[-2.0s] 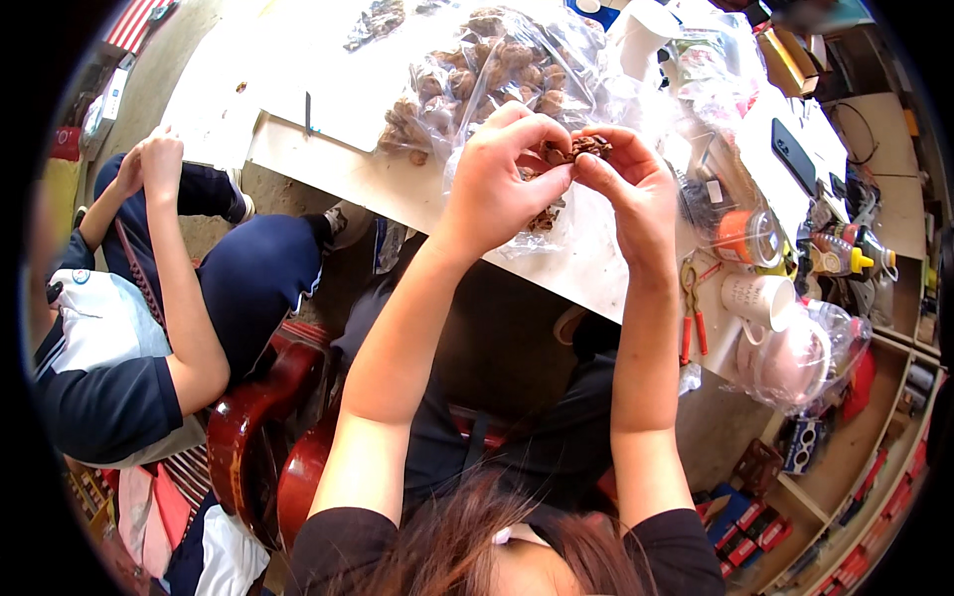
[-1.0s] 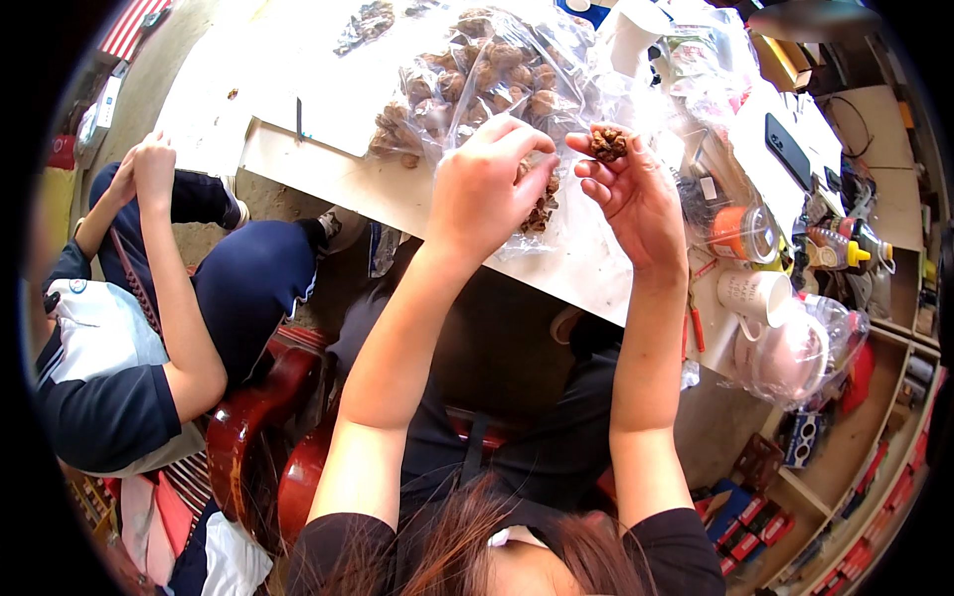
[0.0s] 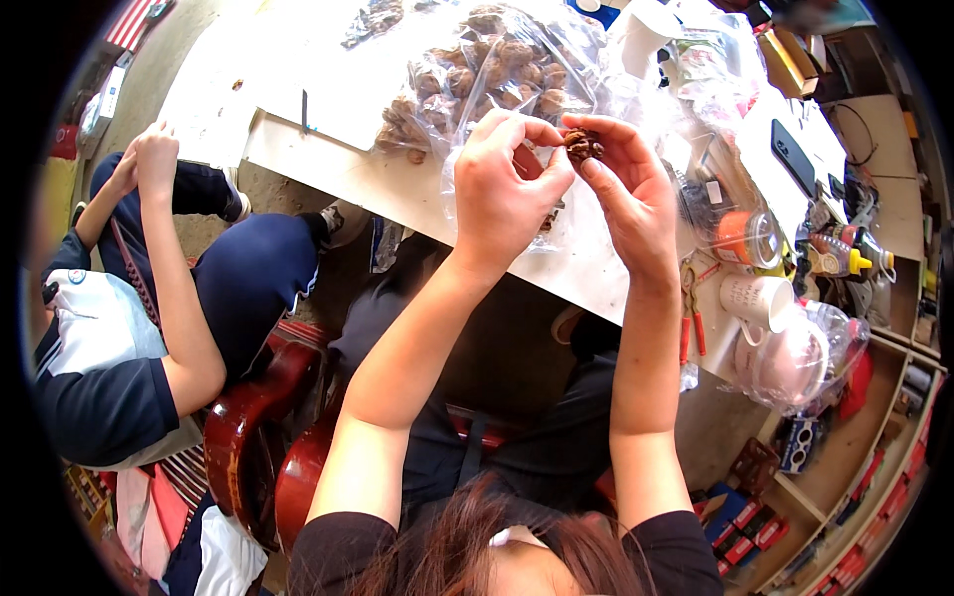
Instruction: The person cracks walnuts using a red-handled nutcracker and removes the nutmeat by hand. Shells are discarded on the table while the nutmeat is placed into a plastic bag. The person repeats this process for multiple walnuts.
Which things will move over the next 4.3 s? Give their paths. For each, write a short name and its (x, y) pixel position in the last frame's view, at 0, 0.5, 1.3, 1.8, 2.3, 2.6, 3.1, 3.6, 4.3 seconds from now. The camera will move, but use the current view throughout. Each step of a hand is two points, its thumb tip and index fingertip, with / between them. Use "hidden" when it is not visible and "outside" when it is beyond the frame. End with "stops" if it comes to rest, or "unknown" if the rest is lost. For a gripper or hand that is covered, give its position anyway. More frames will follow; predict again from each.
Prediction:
dark brown walnut kernel: (581, 145) (582, 149) (592, 158) (592, 158) (601, 151) (638, 141) (633, 153) (605, 172) (591, 170)
walnut shell fragment: hidden hidden hidden hidden (572, 154) (557, 148) (557, 177) hidden hidden
left hand: (560, 154)/(553, 144) (564, 160)/(553, 153) (569, 169)/(566, 160) (569, 172)/(564, 164) (560, 164)/(558, 158) (543, 159)/(538, 149) (541, 193)/(544, 184) (574, 188)/(580, 140) (581, 197)/(589, 153)
right hand: (587, 162)/(586, 121) (591, 164)/(586, 126) (598, 169)/(592, 137) (588, 173)/(585, 133) (601, 165)/(599, 128) (654, 146)/(631, 119) (660, 150)/(608, 133) (637, 167)/(578, 173) (603, 180)/(579, 167)

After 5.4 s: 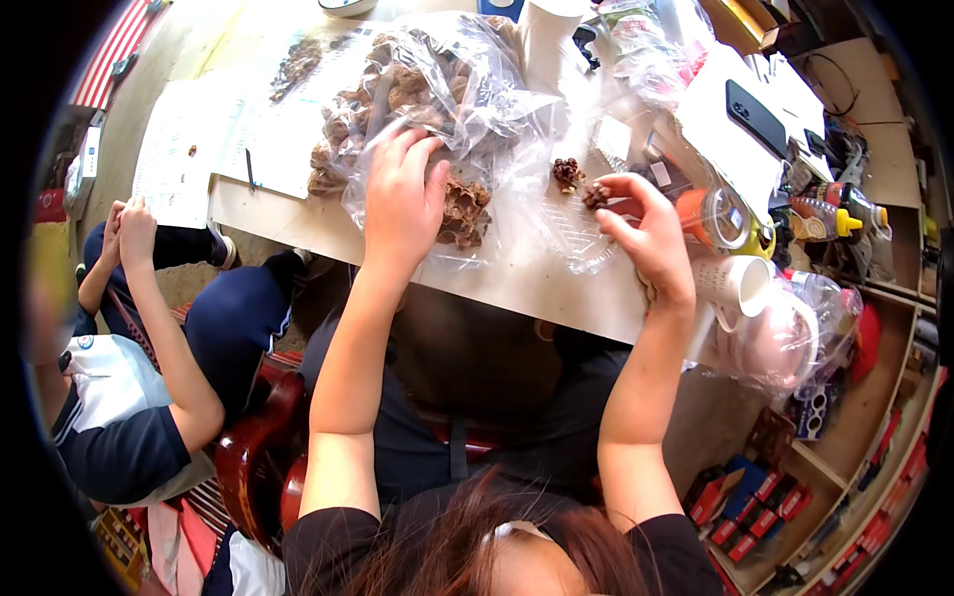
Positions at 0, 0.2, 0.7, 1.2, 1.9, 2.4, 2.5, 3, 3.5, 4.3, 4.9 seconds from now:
dark brown walnut kernel: (596, 195) (579, 214) (559, 191) stops
red-handled nutcracker: (647, 288) (647, 288) (647, 288) (647, 288) (675, 321) (441, 279) (430, 271) (462, 260) (475, 261) (438, 275) (433, 292)
light brown walnut in shell: hidden hidden (404, 121) (416, 137) (424, 181) (455, 191) (449, 182) (456, 195) (474, 191) (430, 213) (423, 234)
left hand: (445, 164)/(435, 142) (417, 144)/(410, 108) (427, 148)/(422, 109) (426, 145)/(412, 112) (418, 194)/(431, 158) (436, 200)/(446, 174) (432, 196)/(445, 169) (459, 207)/(453, 183) (474, 196)/(466, 184) (391, 137)/(431, 189) (370, 153)/(424, 210)
right hand: (602, 213)/(601, 186) (588, 226)/(582, 197) (622, 181)/(622, 170) (701, 261)/(701, 262) (680, 321)/(669, 321) (489, 299)/(464, 292) (473, 295)/(447, 290) (472, 307)/(449, 289) (497, 321)/(457, 285) (433, 332)/(422, 303) (417, 350)/(429, 337)

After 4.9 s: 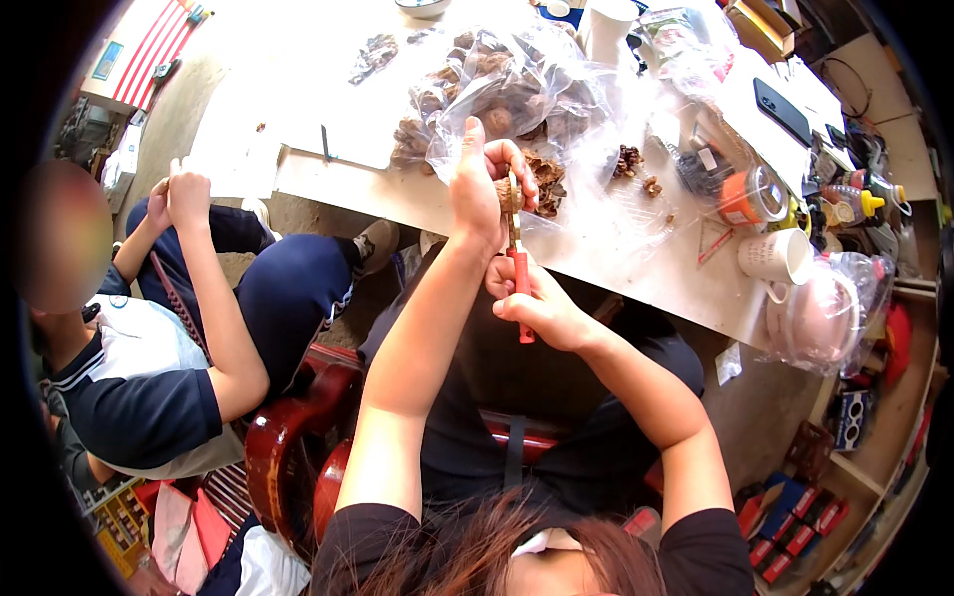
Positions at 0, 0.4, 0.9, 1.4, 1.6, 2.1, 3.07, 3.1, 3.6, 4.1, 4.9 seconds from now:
red-handled nutcracker: (517, 247) (522, 244) (538, 241) (539, 236) (538, 241) (534, 239) (525, 240) (525, 240) (537, 234) (542, 234) (528, 240)
light brown walnut in shell: (508, 194) (521, 189) (542, 187) (532, 183) (544, 186) (538, 184) (526, 185) (527, 184) (533, 183) (536, 183) (526, 188)
left hand: (463, 119)/(510, 171) (485, 110)/(534, 163) (523, 118)/(558, 166) (512, 108)/(553, 156) (533, 115)/(566, 167) (510, 108)/(554, 157) (488, 112)/(533, 150) (490, 112)/(535, 150) (514, 109)/(536, 159) (524, 110)/(537, 158) (506, 110)/(527, 162)
right hand: (497, 307)/(508, 298) (511, 298)/(488, 284) (534, 291)/(501, 240) (540, 288)/(499, 236) (535, 299)/(500, 238) (522, 298)/(500, 247) (500, 292)/(501, 275) (503, 291)/(503, 275) (541, 290)/(496, 261) (543, 291)/(503, 241) (512, 290)/(503, 276)

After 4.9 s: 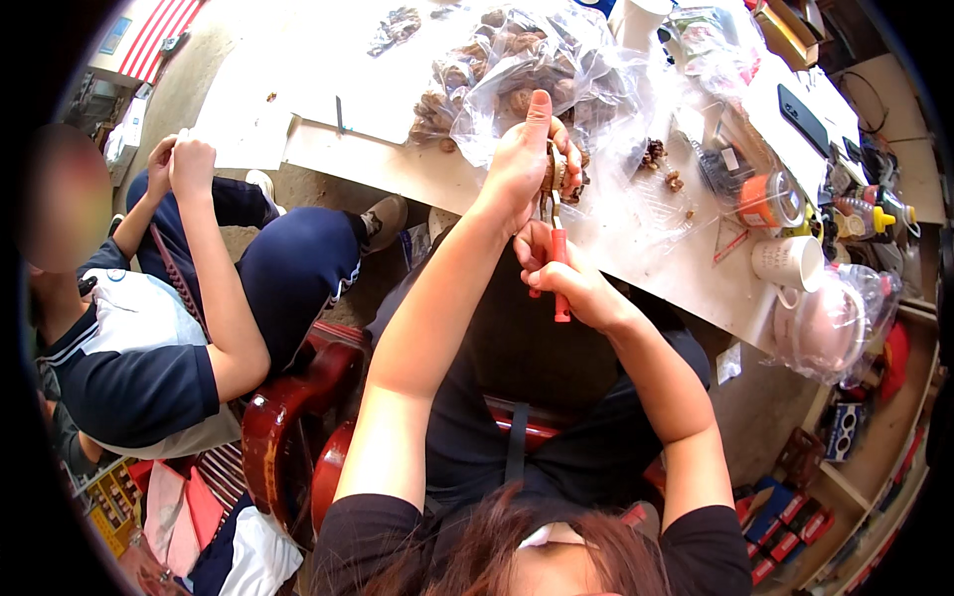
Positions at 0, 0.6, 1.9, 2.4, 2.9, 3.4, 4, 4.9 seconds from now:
red-handled nutcracker: (553, 226) (571, 229) (633, 210) (722, 254) (719, 280) (728, 272) stops
light brown walnut in shell: (553, 173) (574, 175) (602, 151) (576, 124) (584, 125) (600, 144) (579, 131) (578, 133)
left hand: (538, 91)/(555, 146) (584, 105)/(585, 146) (576, 142)/(612, 129) (569, 134)/(570, 109) (580, 128)/(575, 112) (593, 143)/(595, 123) (562, 125)/(571, 117) (561, 126)/(569, 108)
right hand: (533, 276)/(523, 261) (565, 276)/(529, 246) (698, 253)/(618, 196) (698, 277)/(699, 278) (708, 285)/(720, 295) (596, 169)/(608, 118) (575, 149)/(582, 113) (574, 147)/(579, 115)

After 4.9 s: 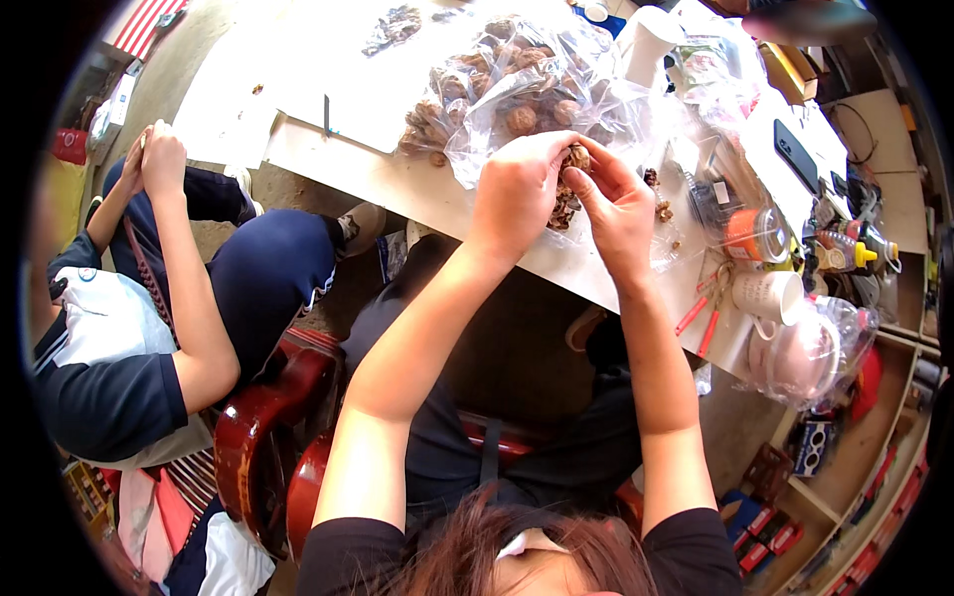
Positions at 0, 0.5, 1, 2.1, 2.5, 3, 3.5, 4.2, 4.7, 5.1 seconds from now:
light brown walnut in shell: (575, 158) (574, 149) (573, 168) (598, 163) (601, 174) (712, 188) (695, 171) (612, 153) (561, 153) (559, 152)
left hand: (559, 150)/(570, 132) (554, 142)/(565, 126) (557, 151)/(567, 140) (520, 152)/(528, 147) (528, 152)/(529, 142) (593, 180)/(596, 170) (647, 188)/(648, 167) (607, 172)/(603, 140) (553, 162)/(566, 134) (554, 152)/(556, 135)
right hand: (570, 173)/(578, 139) (564, 166)/(581, 136) (563, 179)/(577, 151) (607, 164)/(597, 144) (621, 170)/(587, 143) (726, 181)/(703, 155) (719, 172)/(693, 153) (626, 158)/(618, 132) (601, 143)/(590, 132) (578, 144)/(581, 151)

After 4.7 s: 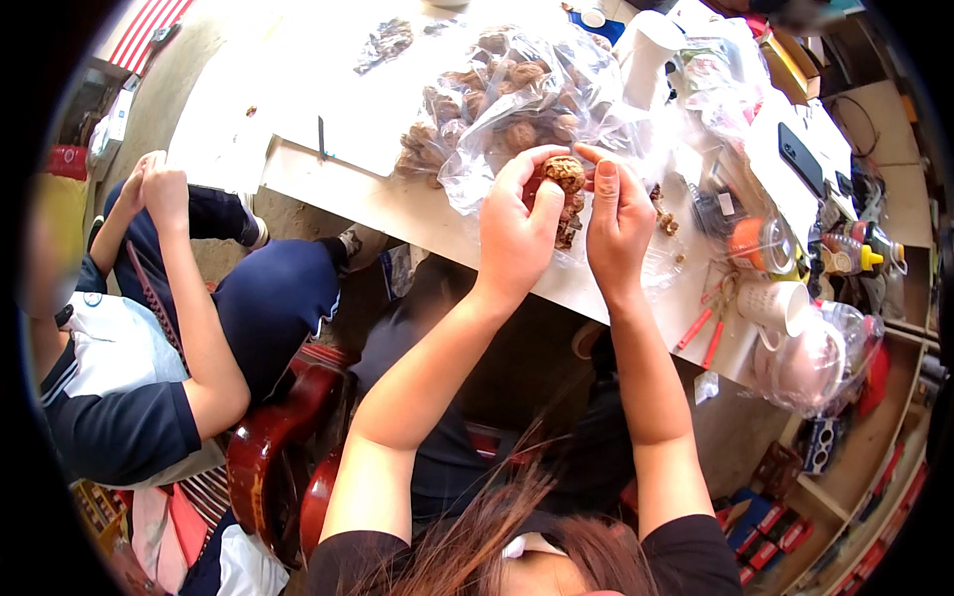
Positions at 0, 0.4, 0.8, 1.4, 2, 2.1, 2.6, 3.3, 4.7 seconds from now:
light brown walnut in shell: (562, 174) (559, 173) (562, 173) (564, 166) (611, 182) (613, 181) (615, 180) (605, 188) (588, 168)
left hand: (554, 184)/(566, 154) (555, 173)/(557, 153) (559, 173)/(561, 150) (562, 172)/(569, 136) (592, 185)/(594, 179) (598, 189)/(599, 192) (569, 174)/(575, 194) (598, 184)/(576, 205) (587, 186)/(583, 141)
right hand: (603, 163)/(591, 150) (579, 165)/(583, 171) (588, 166)/(590, 175) (585, 169)/(590, 167) (604, 175)/(609, 163) (612, 176)/(613, 169) (648, 151)/(606, 193) (630, 165)/(603, 181) (611, 159)/(582, 170)

